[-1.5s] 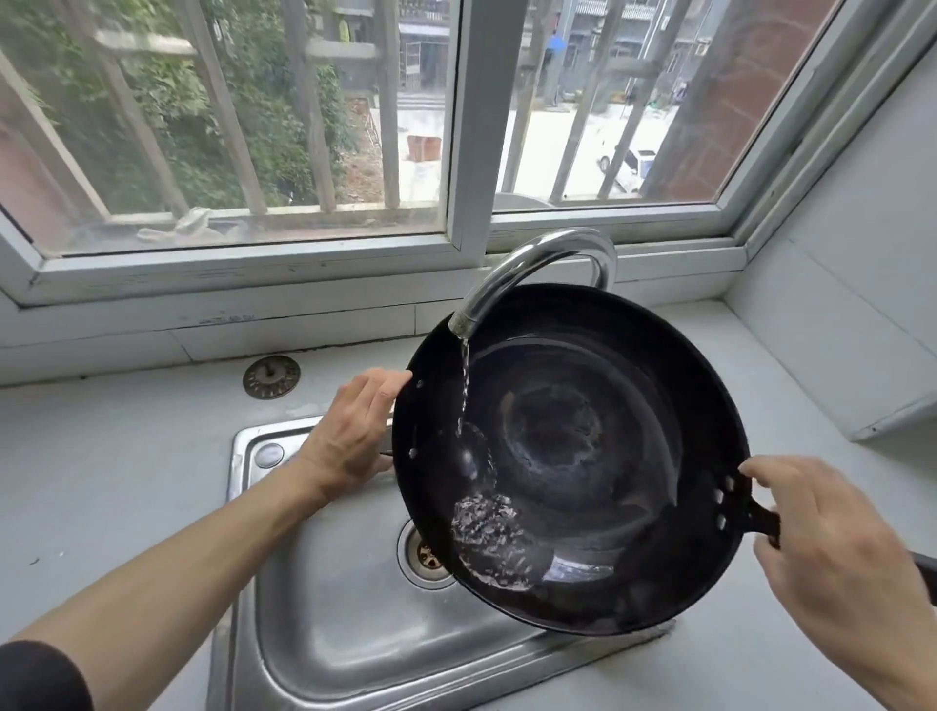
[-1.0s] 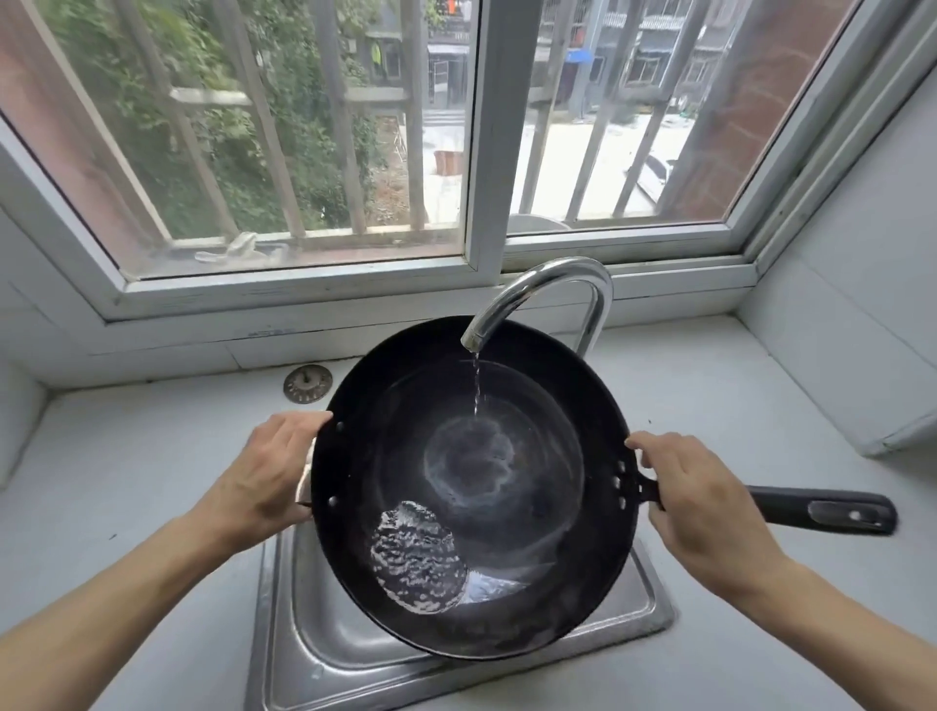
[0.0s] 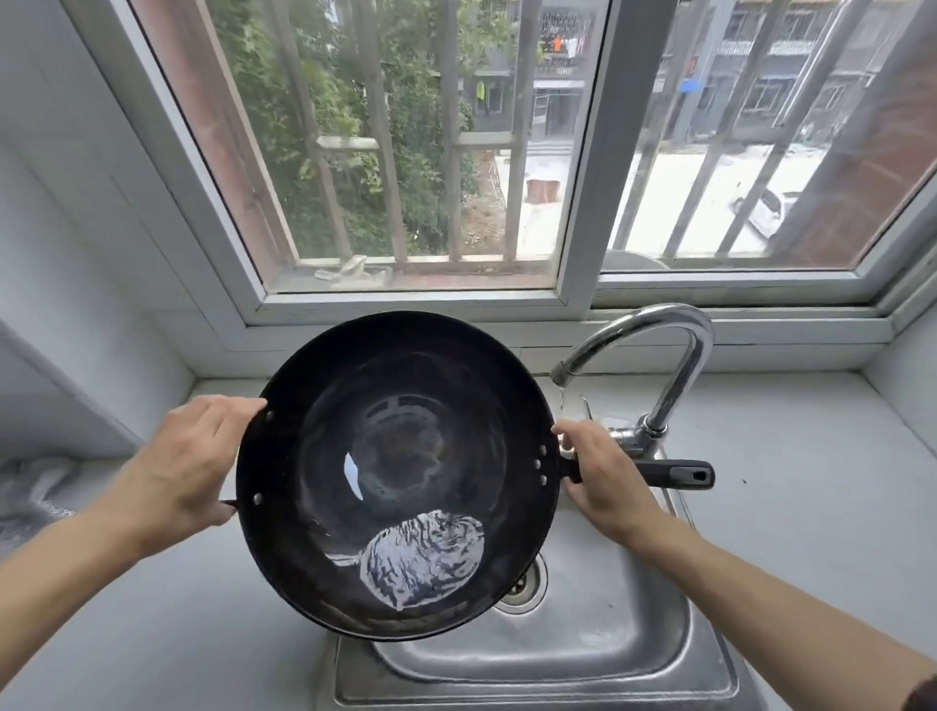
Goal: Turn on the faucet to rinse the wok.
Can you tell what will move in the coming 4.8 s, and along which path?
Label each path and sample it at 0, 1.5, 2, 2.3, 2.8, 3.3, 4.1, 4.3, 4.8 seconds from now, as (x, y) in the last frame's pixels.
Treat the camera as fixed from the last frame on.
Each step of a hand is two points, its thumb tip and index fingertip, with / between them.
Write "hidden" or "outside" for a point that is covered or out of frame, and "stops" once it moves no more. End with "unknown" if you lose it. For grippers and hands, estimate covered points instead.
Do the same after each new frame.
black wok: (398, 475) (500, 604) (497, 605) (510, 607) (509, 563) (510, 545) (515, 529) (513, 521) (513, 508)
left hand: (221, 524)/(259, 414) (290, 606)/(318, 573) (302, 565)/(323, 556) (326, 593)/(335, 582) (337, 579)/(346, 559) (367, 552)/(370, 541) (377, 511)/(361, 519) (378, 503)/(358, 510) (381, 482)/(359, 490)
right hand: (574, 480)/(553, 431) (693, 534)/(663, 516) (702, 552)/(692, 538) (712, 535)/(708, 524) (701, 523)/(701, 511) (677, 537)/(669, 510) (665, 535)/(661, 511) (665, 531)/(658, 503) (662, 525)/(660, 505)

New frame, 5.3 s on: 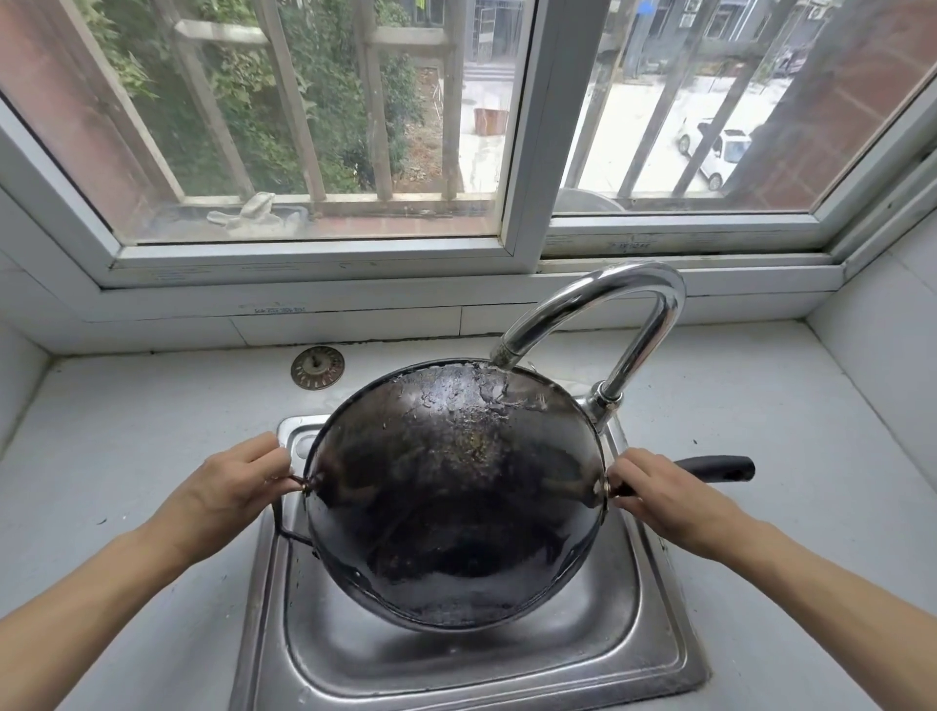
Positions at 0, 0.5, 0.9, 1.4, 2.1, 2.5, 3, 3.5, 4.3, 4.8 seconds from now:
black wok: (455, 494) (458, 498) (469, 507) (501, 498) (528, 489) (545, 488) (556, 482) (534, 491) (442, 473) (414, 463)
left hand: (297, 474)/(273, 480) (302, 472)/(280, 477) (314, 470)/(297, 473) (344, 462)/(327, 466) (371, 440)/(356, 439) (389, 424)/(373, 423) (398, 411)/(382, 407) (375, 430)/(350, 432) (274, 450)/(250, 455) (241, 450)/(227, 457)
right hand: (615, 501)/(620, 492) (621, 519)/(618, 497) (632, 533)/(624, 510) (669, 522)/(661, 498) (694, 537)/(688, 508) (706, 532)/(699, 516) (709, 539)/(706, 523) (693, 535)/(693, 517) (613, 485)/(606, 462) (590, 460)/(585, 446)

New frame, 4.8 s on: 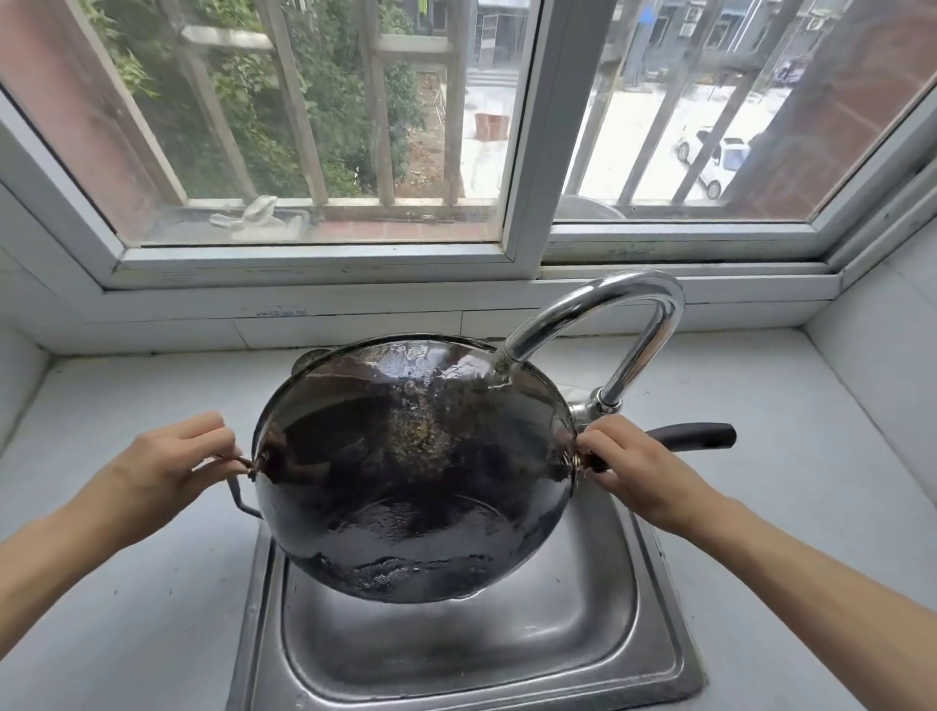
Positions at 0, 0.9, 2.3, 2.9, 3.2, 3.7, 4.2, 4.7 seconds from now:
black wok: (414, 468) (435, 481) (449, 626) (459, 624) (457, 616) (453, 550) (449, 531) (474, 511)
left hand: (242, 452)/(228, 459) (265, 467)/(248, 472) (241, 595)/(218, 595) (240, 678)/(268, 549) (253, 669)/(265, 548) (244, 604)/(246, 478) (264, 595)/(245, 489) (310, 517)/(272, 453)
right hand: (589, 465)/(584, 452) (614, 482)/(606, 470) (677, 579)/(663, 566) (686, 577)/(674, 573) (679, 581)/(667, 571) (688, 560)/(666, 542) (674, 589)/(641, 565) (682, 592)/(652, 570)

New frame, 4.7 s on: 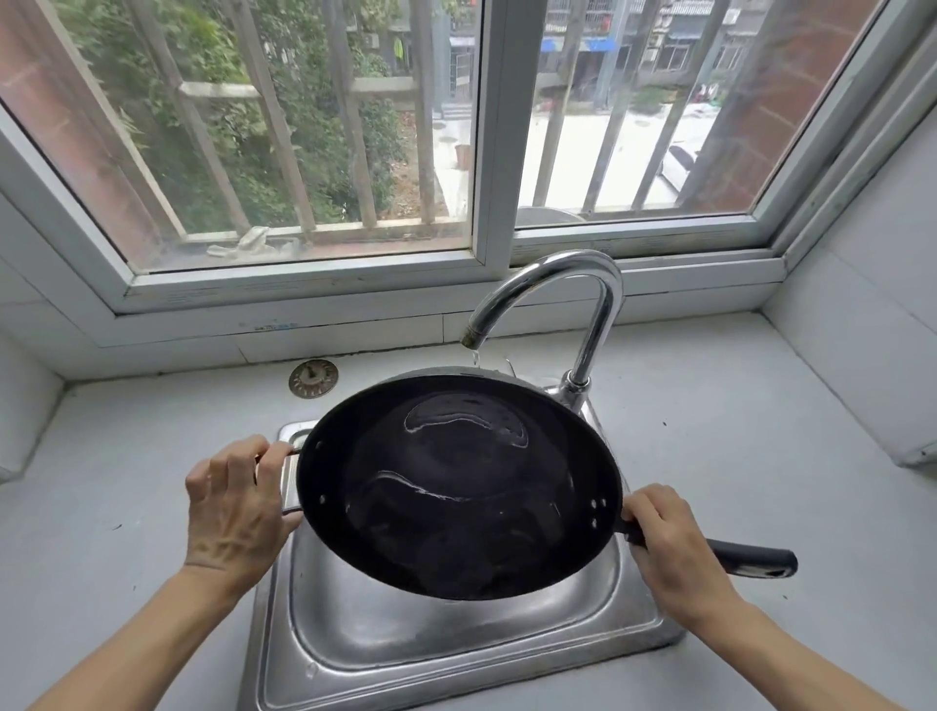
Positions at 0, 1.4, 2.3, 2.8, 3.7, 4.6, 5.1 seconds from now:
black wok: (460, 484) (484, 458) (463, 449) (397, 450) (421, 459) (437, 546) (436, 556)
left hand: (312, 503)/(274, 442) (351, 441)/(327, 408) (322, 441)/(297, 406) (267, 487)/(220, 440) (303, 508)/(251, 455) (264, 612)/(273, 519) (285, 594)/(295, 496)
right hand: (655, 544)/(624, 524) (647, 519)/(633, 510) (634, 507)/(618, 500) (591, 474)/(569, 466) (619, 475)/(591, 454) (614, 494)/(596, 473) (611, 517)/(585, 492)

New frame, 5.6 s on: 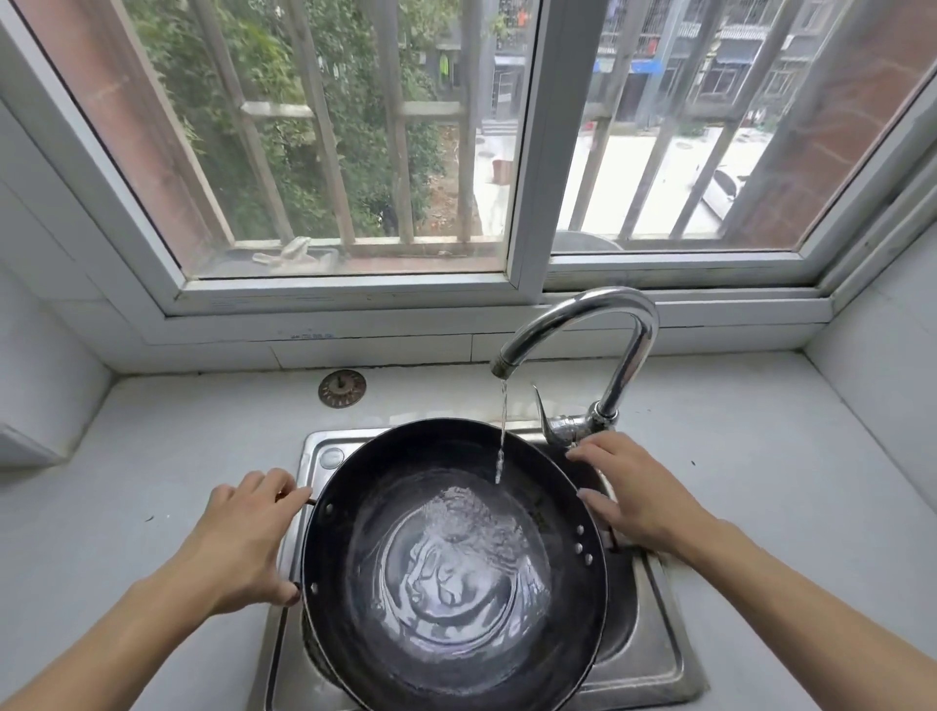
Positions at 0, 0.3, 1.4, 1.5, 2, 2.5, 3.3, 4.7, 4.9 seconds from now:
black wok: (454, 575) (454, 563) (455, 572) (455, 573) (455, 575) (458, 576) (472, 611) (442, 650) (452, 662)
chrome faucet lever: (543, 413) (537, 393) (546, 406) stops
left hand: (309, 592)/(322, 489) (312, 585)/(323, 484) (274, 630)/(305, 537) (268, 635)/(303, 536) (273, 629)/(303, 525) (267, 567)/(273, 580) (264, 577)/(244, 572) (195, 594)/(179, 580) (214, 598)/(198, 584)
right hand: (577, 491)/(566, 452) (520, 462)/(520, 409) (570, 478)/(555, 437) (595, 504)/(573, 465) (634, 573)/(614, 542) (647, 570)/(615, 534) (677, 573)/(672, 550) (691, 612)/(688, 593) (719, 648)/(725, 642)

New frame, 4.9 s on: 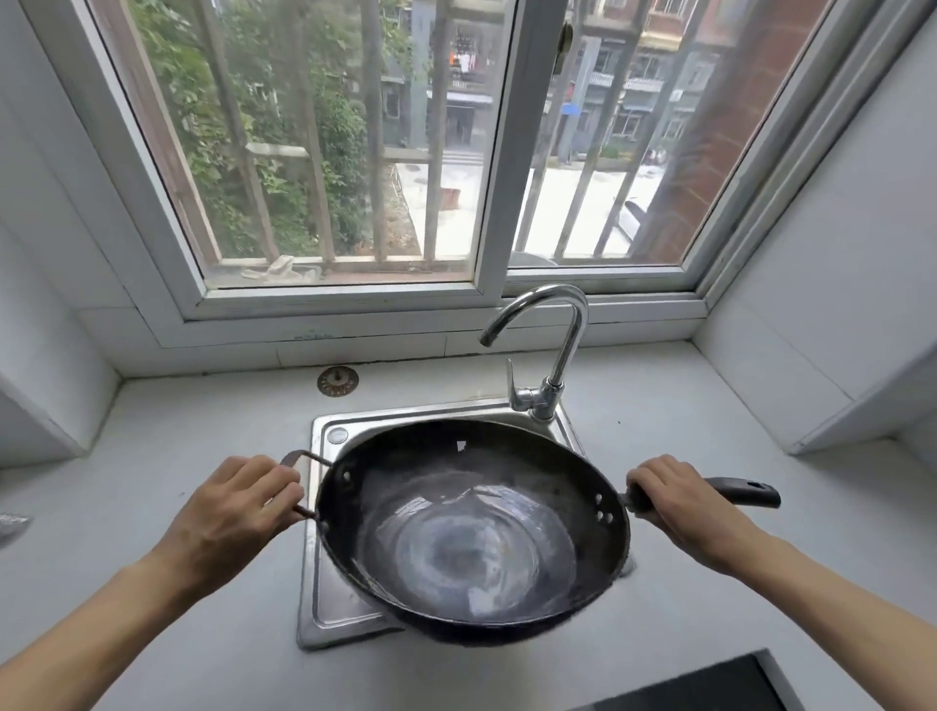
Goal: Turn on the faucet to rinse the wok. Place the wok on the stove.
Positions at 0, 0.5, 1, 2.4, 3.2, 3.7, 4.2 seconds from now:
black wok: (471, 529) (602, 585) outside outside outside outside outside
left hand: (306, 499)/(286, 496) (444, 515)/(430, 499) (727, 569)/(711, 538) outside outside outside outside
right hand: (636, 510)/(638, 500) (802, 622)/(801, 607) outside outside outside outside outside

